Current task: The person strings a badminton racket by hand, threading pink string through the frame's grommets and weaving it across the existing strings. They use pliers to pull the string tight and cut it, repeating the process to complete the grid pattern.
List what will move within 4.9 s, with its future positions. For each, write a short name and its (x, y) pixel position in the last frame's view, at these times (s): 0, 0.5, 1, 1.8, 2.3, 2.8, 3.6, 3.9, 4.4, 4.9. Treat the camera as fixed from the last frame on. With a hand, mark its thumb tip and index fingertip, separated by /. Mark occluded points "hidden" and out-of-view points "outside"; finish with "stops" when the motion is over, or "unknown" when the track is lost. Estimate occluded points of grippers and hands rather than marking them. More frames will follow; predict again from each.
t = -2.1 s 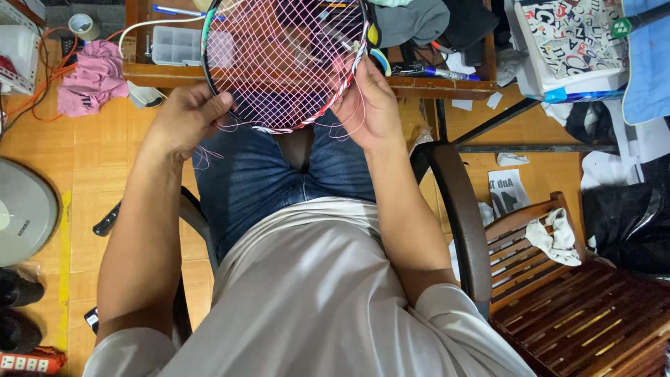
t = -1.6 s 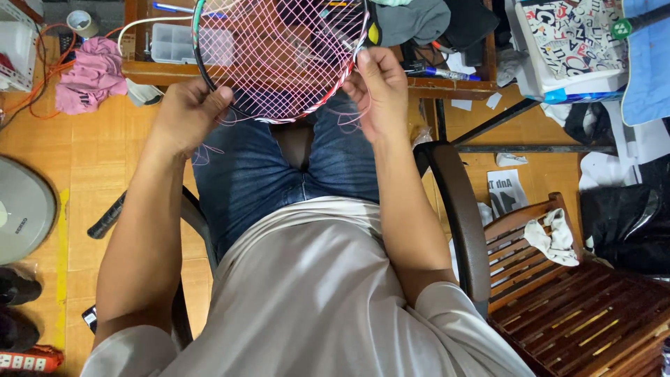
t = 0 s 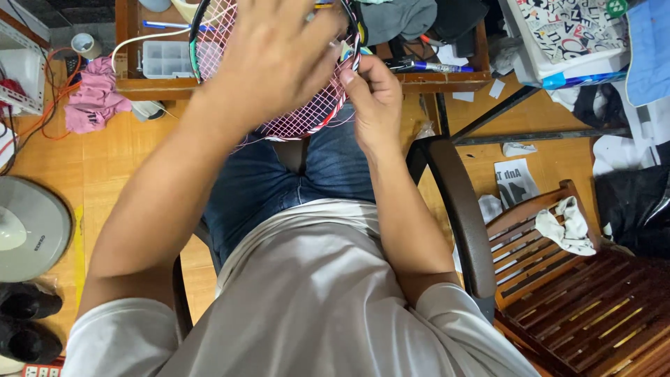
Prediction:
badminton racket: (275, 63) (283, 61) (285, 61) (284, 64) (285, 64) (291, 74) (287, 86) (285, 85) (291, 89) (291, 95)
loose pink string: (343, 113) (348, 87) (349, 100) (342, 79) (350, 114) (361, 131) (353, 128) (349, 131) (354, 154) (350, 161)
left hand: (326, 50)/(317, 37) (337, 6)/outside unknown
right hand: (347, 71)/(343, 68) (350, 60)/(350, 67) (358, 64)/(354, 56) (346, 53)/(343, 52) (349, 54)/(343, 47) (350, 49)/(353, 56) (351, 64)/(347, 63) (348, 65)/(343, 64) (349, 63)/(352, 65) (352, 68)/(348, 66)

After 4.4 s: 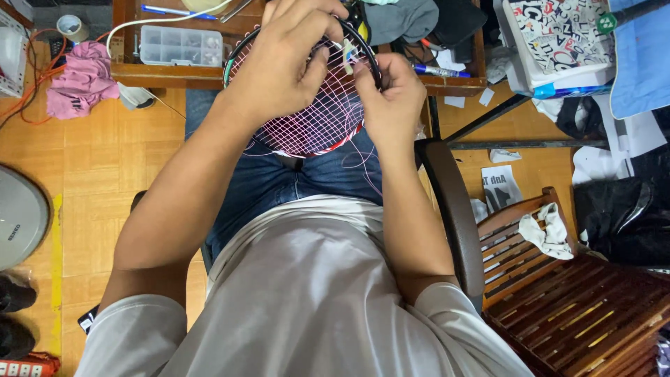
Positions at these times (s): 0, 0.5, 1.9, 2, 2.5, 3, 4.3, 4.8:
badminton racket: (301, 87) (301, 93) (302, 99) (303, 100) (307, 106) (305, 105) (307, 114) (308, 119)
loose pink string: (360, 155) (357, 162) (370, 163) (370, 164) (374, 168) (373, 169) (370, 176) (365, 178)
left hand: (318, 55)/(329, 44) (343, 79)/(345, 56) (333, 54)/(328, 51) (333, 56)/(327, 46) (327, 75)/(336, 48) (323, 55)/(321, 54) (325, 63)/(316, 60) (316, 79)/(312, 63)
right hand: (360, 64)/(362, 66) (363, 70)/(359, 67) (354, 65)/(349, 63) (353, 65)/(350, 65) (356, 65)/(352, 63) (345, 63)/(346, 65) (338, 65)/(341, 69) (346, 71)/(348, 68)

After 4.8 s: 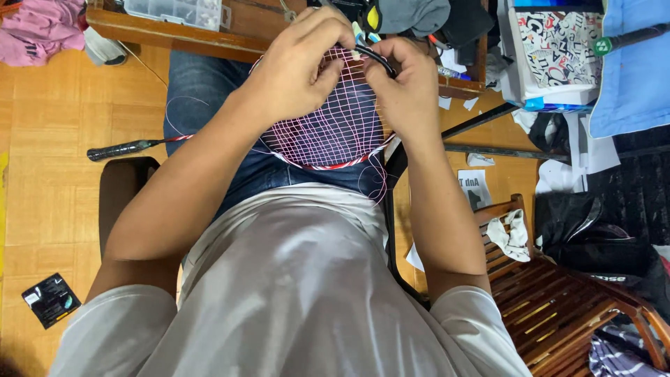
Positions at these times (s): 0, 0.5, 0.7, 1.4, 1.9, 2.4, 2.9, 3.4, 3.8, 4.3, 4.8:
badminton racket: (322, 107) (327, 107) (327, 105) (322, 107) (310, 103) (306, 99) (311, 98) stops
loose pink string: (374, 176) (380, 175) (379, 173) (386, 187) (371, 179) (407, 144) (402, 125) stops
left hand: (339, 66)/(340, 49) (339, 69)/(348, 47) (344, 64)/(348, 51) (336, 51)/(337, 45) (339, 47)/(335, 42) (329, 46)/(330, 36) (331, 51)/(336, 40) (331, 53)/(341, 35) (332, 56)/(342, 36) stops
right hand: (368, 61)/(370, 59) (362, 62)/(360, 59) (360, 60)/(356, 57) (365, 57)/(377, 44) (351, 62)/(357, 56) (354, 67)/(354, 65) (349, 78)/(347, 90) (348, 81)/(348, 88) (346, 81)/(346, 88) stops

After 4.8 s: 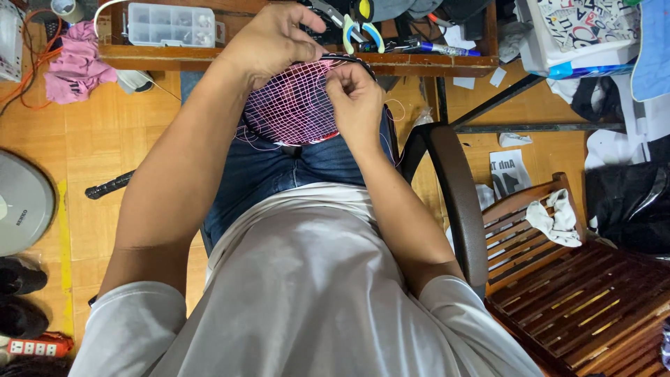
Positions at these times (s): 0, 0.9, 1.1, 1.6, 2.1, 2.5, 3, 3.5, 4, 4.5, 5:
badminton racket: (304, 99) (305, 104) (309, 109) (305, 107) (291, 43) outside outside (182, 0) (213, 23) (225, 26) (230, 27)
loose pink string: (395, 111) (396, 112) (397, 116) (335, 56) (388, 64) (398, 45) (425, 46) (407, 40) (338, 57) (325, 78) (322, 80)
left hand: (317, 53)/(321, 26) (327, 58)/(332, 52) (324, 59)/(328, 57) (277, 48)/(278, 55) (236, 93)/(238, 88) (65, 51)/(59, 46) (123, 66)/(113, 48) (146, 76)/(141, 56) (165, 85)/(160, 73) (175, 78)/(171, 74) (180, 78)/(176, 75)
right hand: (329, 73)/(330, 78) (332, 65)/(337, 68) (330, 72)/(337, 74) (337, 64)/(343, 63) (442, 52)/(436, 52) (632, 103)/(621, 105) (543, 43)/(540, 48) (465, 11)/(457, 21) (377, 24)/(379, 25) (332, 32)/(330, 34) (332, 31)/(327, 35)

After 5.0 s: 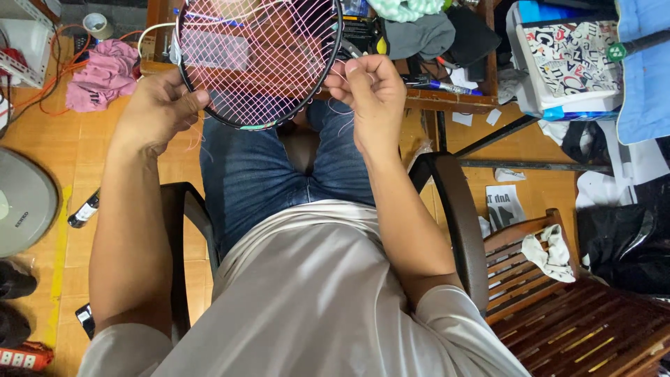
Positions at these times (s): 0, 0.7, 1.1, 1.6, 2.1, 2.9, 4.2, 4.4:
badminton racket: (259, 52) (261, 51) (266, 52) (267, 53) (272, 50) (274, 52) (294, 60) (296, 59)
loose pink string: (341, 105) (343, 106) (344, 106) (344, 107) (353, 107) (355, 108) (343, 130) (345, 128)
left hand: (208, 95)/(204, 91) (211, 95)/(208, 89) (216, 96)/(219, 87) (217, 97)/(220, 89) (223, 99)/(225, 86) (228, 99)/(230, 84) (239, 102)/(243, 80) (241, 103)/(245, 81)
right hand: (354, 63)/(349, 66) (351, 65)/(346, 65) (355, 62)/(350, 61) (354, 64)/(349, 64) (360, 67)/(357, 67) (362, 65)/(357, 66) (374, 69)/(366, 61) (376, 69)/(362, 55)

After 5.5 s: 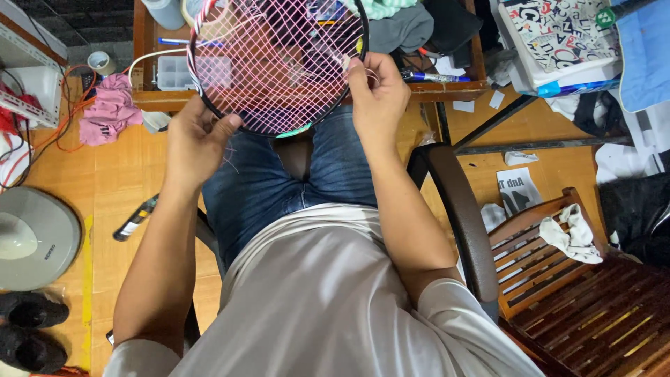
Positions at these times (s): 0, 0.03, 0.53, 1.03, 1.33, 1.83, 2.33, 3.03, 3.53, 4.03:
badminton racket: (278, 59) (281, 58) (288, 58) (272, 63) (276, 66) (285, 71) (283, 72) (281, 81) (282, 87) (286, 92)
loose pink string: (368, 78) (370, 77) (345, 123) (334, 135) (334, 128) (334, 144) (349, 85) (345, 88) stops
left hand: (238, 116)/(233, 93) (240, 117)/(235, 96) (238, 114)/(229, 106) (330, 80)/(337, 65) (336, 88)/(328, 77) (342, 16)/outside (336, 16)/(343, 4) (336, 25)/(336, 18) (335, 91)/(327, 78) (318, 78)/(315, 65)
right hand: (354, 59)/(353, 63) (355, 58)/(355, 62) (363, 62)/(359, 61) (350, 72)/(346, 67) (348, 75)/(344, 72) (356, 70)/(353, 74) (352, 63)/(359, 66) (349, 74)/(347, 73) (350, 81)/(348, 81) (348, 79)/(352, 84)

